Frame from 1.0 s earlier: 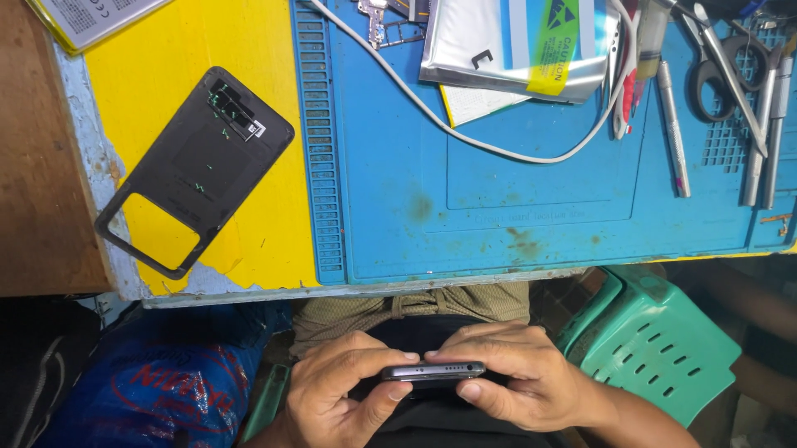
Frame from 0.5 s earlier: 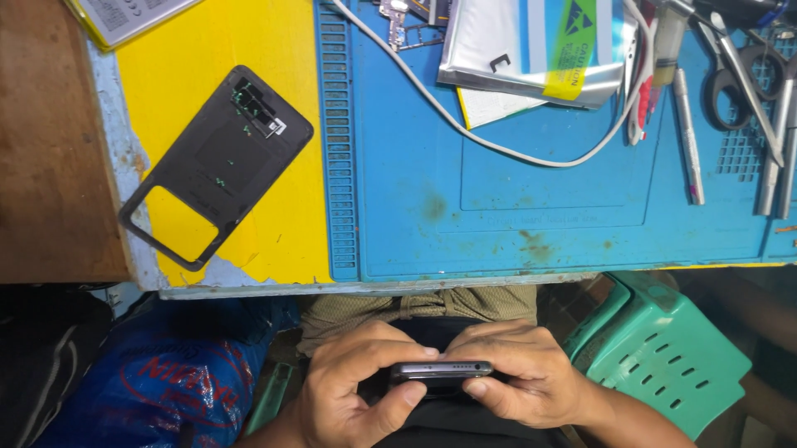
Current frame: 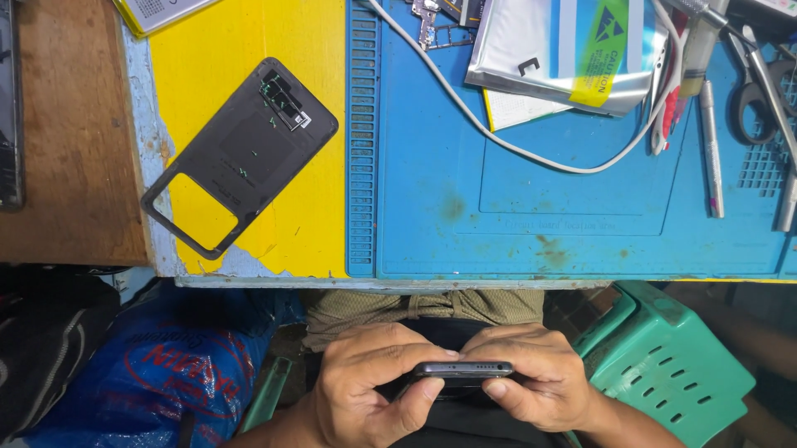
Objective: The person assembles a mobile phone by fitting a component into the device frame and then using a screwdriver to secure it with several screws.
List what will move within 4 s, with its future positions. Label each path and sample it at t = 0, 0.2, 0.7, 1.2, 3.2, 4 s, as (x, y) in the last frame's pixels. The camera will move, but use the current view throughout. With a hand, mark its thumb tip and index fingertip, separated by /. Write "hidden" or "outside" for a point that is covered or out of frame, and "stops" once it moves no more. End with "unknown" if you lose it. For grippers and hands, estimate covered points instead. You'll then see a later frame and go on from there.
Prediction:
smartphone with exposed battery: (462, 372) (462, 358) (444, 352) (456, 337) (419, 286) (424, 283)
gray precision screwdriver: (697, 9) (697, 9) (697, 9) (697, 9) (719, 177) (689, 423)
left hand: (437, 379)/(453, 358) (440, 365)/(454, 341) (428, 350)/(436, 326) (427, 274)/(454, 254) (203, 236)/(222, 230) (497, 312)/(478, 316)
right hand: (489, 383)/(463, 362) (489, 366)/(468, 352) (491, 327)/(472, 317) (515, 258)/(471, 210) (719, 177)/(698, 158) (589, 384)/(660, 387)

